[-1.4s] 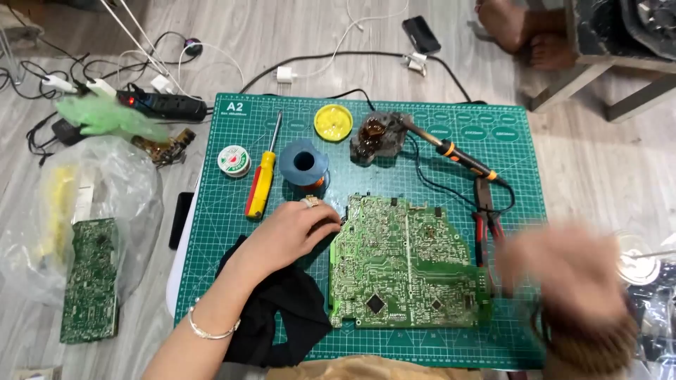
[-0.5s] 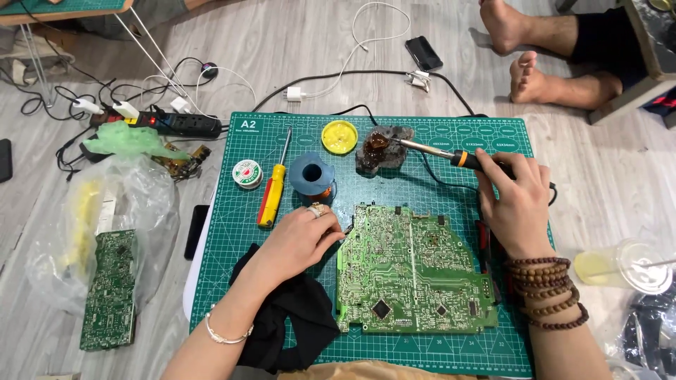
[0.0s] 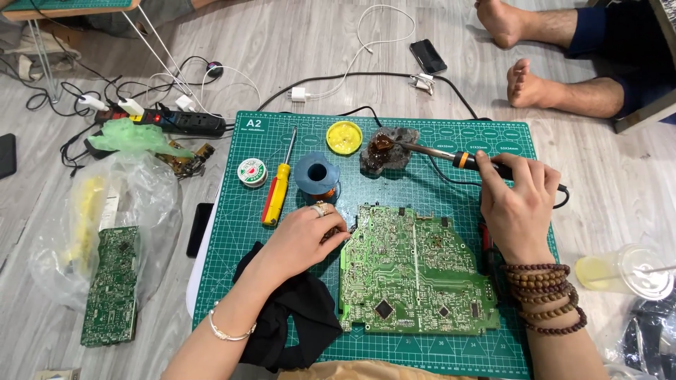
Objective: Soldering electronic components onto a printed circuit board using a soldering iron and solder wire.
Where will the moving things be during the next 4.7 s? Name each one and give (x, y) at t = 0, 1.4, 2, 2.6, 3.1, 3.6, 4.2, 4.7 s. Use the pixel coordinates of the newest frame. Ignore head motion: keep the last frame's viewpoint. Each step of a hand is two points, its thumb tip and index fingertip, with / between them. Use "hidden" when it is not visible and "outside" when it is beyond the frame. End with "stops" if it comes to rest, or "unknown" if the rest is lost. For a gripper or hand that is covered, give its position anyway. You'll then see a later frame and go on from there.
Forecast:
black and orange soldering iron: (473, 163) (468, 210) (439, 222) (442, 229) (439, 225) (440, 223) (439, 226) (434, 228)
left hand: (346, 234)/(339, 232) (342, 237)/(347, 227) (343, 237)/(346, 232) (345, 242)/(349, 237) (340, 247)/(341, 244) (340, 246)/(343, 244) (341, 245)/(344, 243) (339, 238)/(340, 235)
right hand: (486, 171)/(479, 152) (470, 216)/(461, 192) (449, 228)/(432, 204) (454, 233)/(436, 206) (453, 226)/(438, 210) (452, 225)/(439, 207) (454, 229)/(437, 211) (445, 229)/(430, 207)

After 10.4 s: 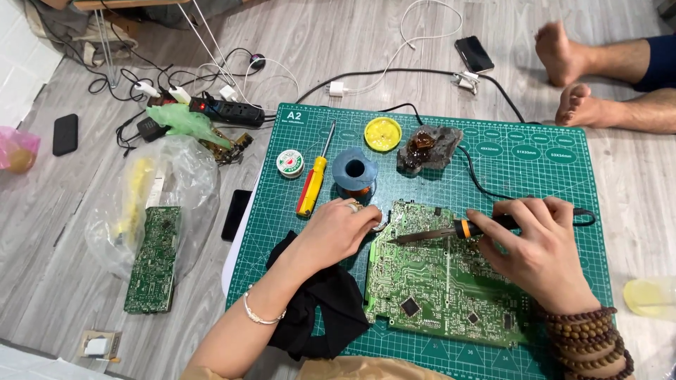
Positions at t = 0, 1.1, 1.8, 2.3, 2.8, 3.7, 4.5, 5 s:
black and orange soldering iron: (475, 226) (481, 223) (503, 211) (501, 218) (543, 227) stops
left hand: (372, 224)/(371, 219) (413, 242)/(412, 226) (487, 222)/(480, 204) (510, 219)/(500, 206) (379, 204)/(379, 198) (387, 216)/(378, 214) (388, 218)/(376, 217) (387, 220)/(376, 219)
right hand: (485, 233)/(472, 209) (493, 223)/(479, 199) (501, 231)/(500, 204) (513, 217)/(498, 200) (556, 215)/(547, 215) (556, 216)/(547, 217) (560, 219)/(550, 219) (559, 221)/(551, 220)

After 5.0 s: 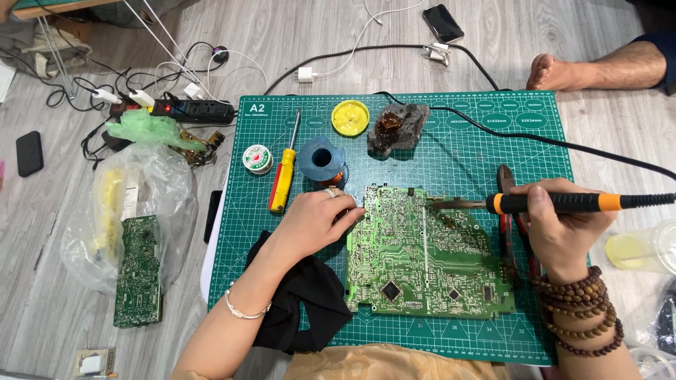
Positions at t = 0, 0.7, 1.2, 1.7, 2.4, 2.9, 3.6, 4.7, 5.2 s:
right hand: (530, 192)/(522, 192) (528, 191)/(520, 192) (526, 193)/(517, 192) (520, 189)/(515, 197) (518, 194)/(509, 194) (519, 197)/(512, 195) (509, 204)/(516, 186) (514, 200)/(517, 197) (517, 199)/(520, 197)

